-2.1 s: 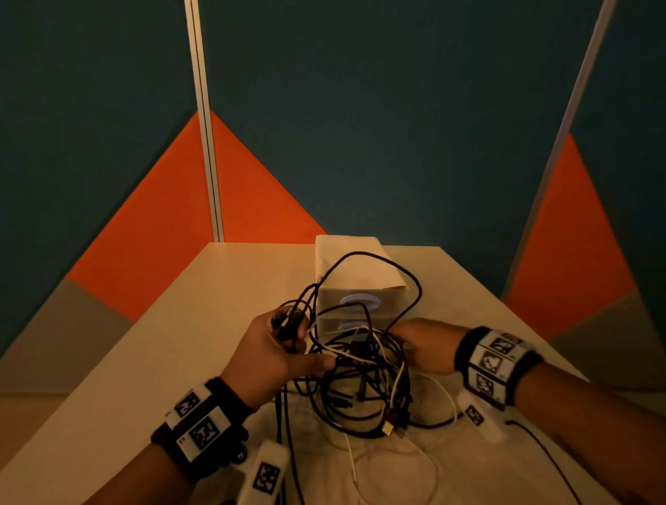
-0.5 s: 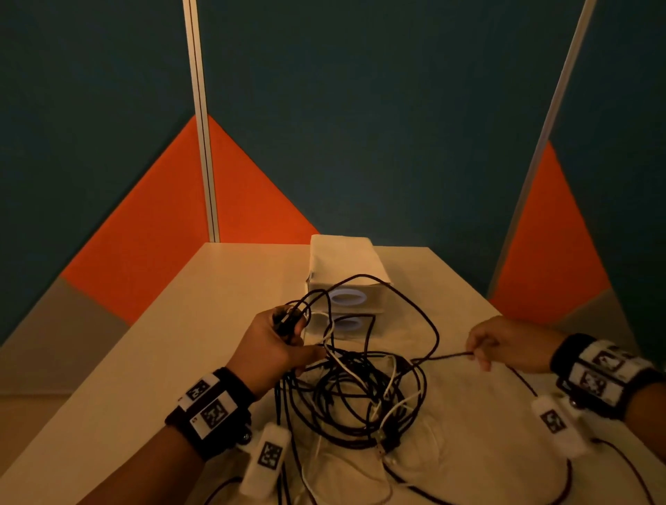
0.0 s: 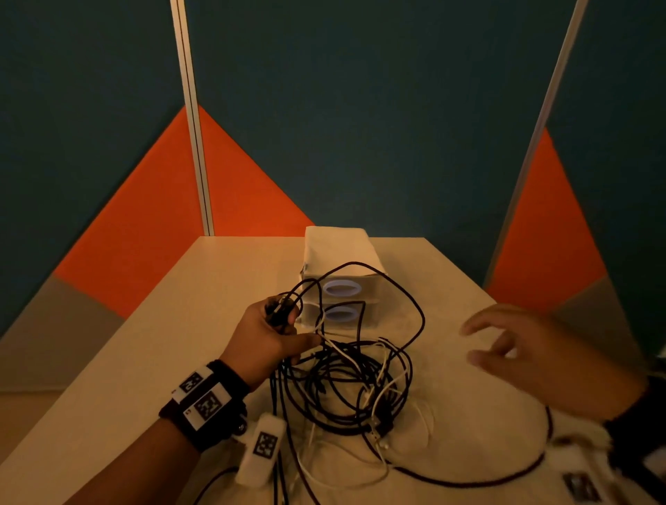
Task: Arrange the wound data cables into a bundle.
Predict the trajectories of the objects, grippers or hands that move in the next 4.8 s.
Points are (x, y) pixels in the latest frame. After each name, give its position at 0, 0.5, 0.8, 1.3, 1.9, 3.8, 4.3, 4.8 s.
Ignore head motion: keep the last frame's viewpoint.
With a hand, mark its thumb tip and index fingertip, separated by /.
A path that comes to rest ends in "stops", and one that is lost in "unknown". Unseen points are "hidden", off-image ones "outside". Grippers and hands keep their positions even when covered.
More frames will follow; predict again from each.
coiled tangle of black cables: (349, 385) (342, 386) (342, 387) (345, 394) (347, 362) hidden hidden hidden
right hand: (466, 358)/(461, 337) (383, 374)/(365, 350) (403, 390)/(382, 375) (382, 380)/(379, 378) (428, 245)/(442, 270) unknown

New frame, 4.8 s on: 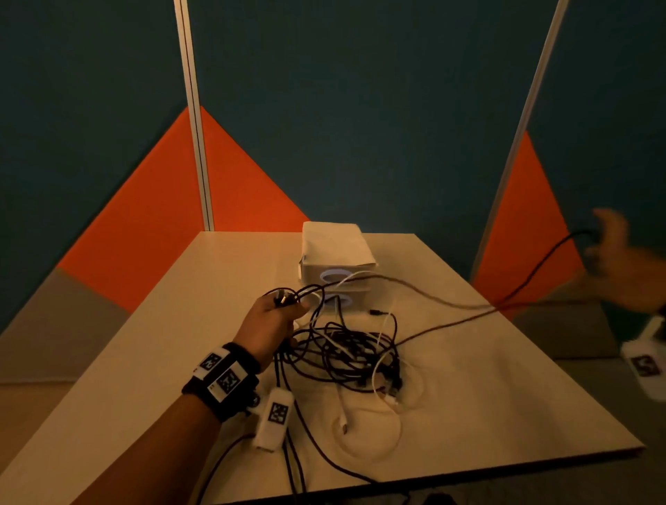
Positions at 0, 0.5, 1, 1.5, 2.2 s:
bunch of long black cables: hidden (291, 307) (296, 308) (297, 311) (311, 300)

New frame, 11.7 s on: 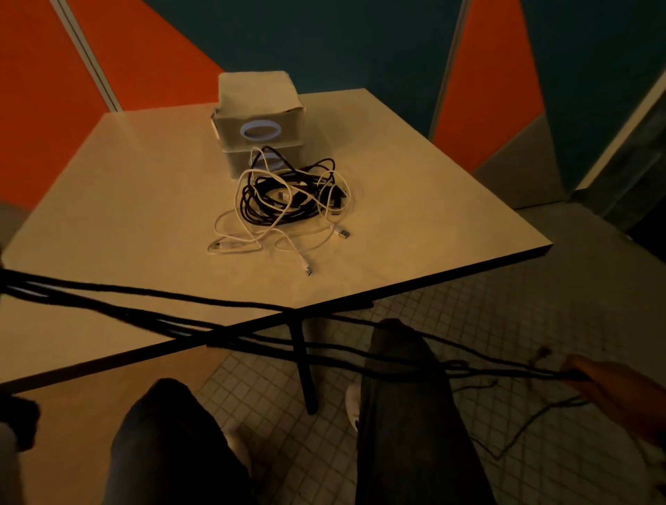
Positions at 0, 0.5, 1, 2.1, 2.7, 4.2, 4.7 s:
bunch of long black cables: hidden hidden hidden (252, 344) (281, 324) (233, 300) (99, 328)
coiled tangle of black cables: (289, 196) (289, 196) (289, 196) (289, 196) (289, 196) (289, 196) (263, 205)
white data cable: (273, 213) (273, 213) (273, 213) (301, 233) (255, 201) (246, 256) (121, 258)

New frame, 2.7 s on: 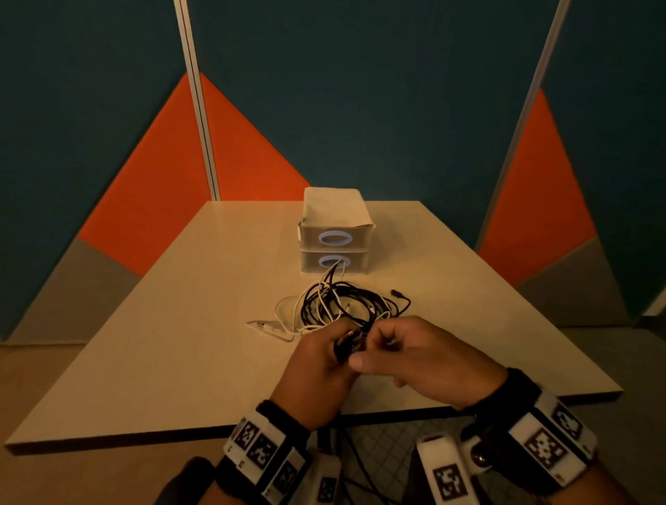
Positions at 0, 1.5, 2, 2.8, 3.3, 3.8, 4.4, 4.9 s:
bunch of long black cables: (343, 432) (319, 407) (179, 399) (306, 323) (268, 414) (246, 383) (275, 361) (215, 346)
coiled tangle of black cables: (346, 306) (346, 306) (335, 308) (356, 296) (357, 308) (355, 311) (336, 333) (356, 319)
white data cable: (333, 307) (317, 355) (204, 332) (339, 321) (346, 329) (332, 298) (314, 282) (270, 242)
white data cable: (279, 325) (279, 325) (279, 325) (279, 325) (279, 325) hidden hidden (302, 313)
left hand: (365, 352)/(361, 353) (281, 279)/(256, 314) outside (351, 324)/(338, 334) (322, 318)/(295, 344) (282, 272)/(270, 302) (314, 236)/(292, 271) (221, 198)/(206, 236)
right hand: (348, 361)/(368, 361) (335, 359)/(341, 378) (345, 331)/(347, 348) (353, 338)/(347, 342) (374, 338)/(368, 334) (407, 305)/(405, 301) (317, 312)/(310, 310) (354, 287)/(336, 270)

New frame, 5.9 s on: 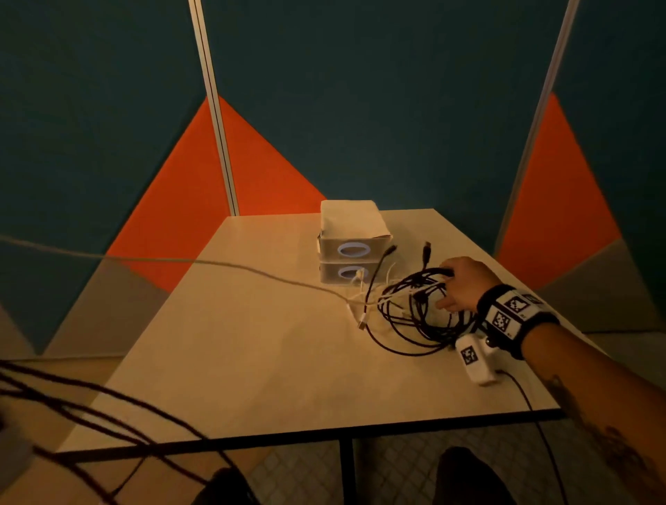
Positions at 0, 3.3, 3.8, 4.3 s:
white data cable: hidden (387, 450) (372, 445) (363, 440)
white data cable: hidden (375, 309) (361, 309) (357, 332)

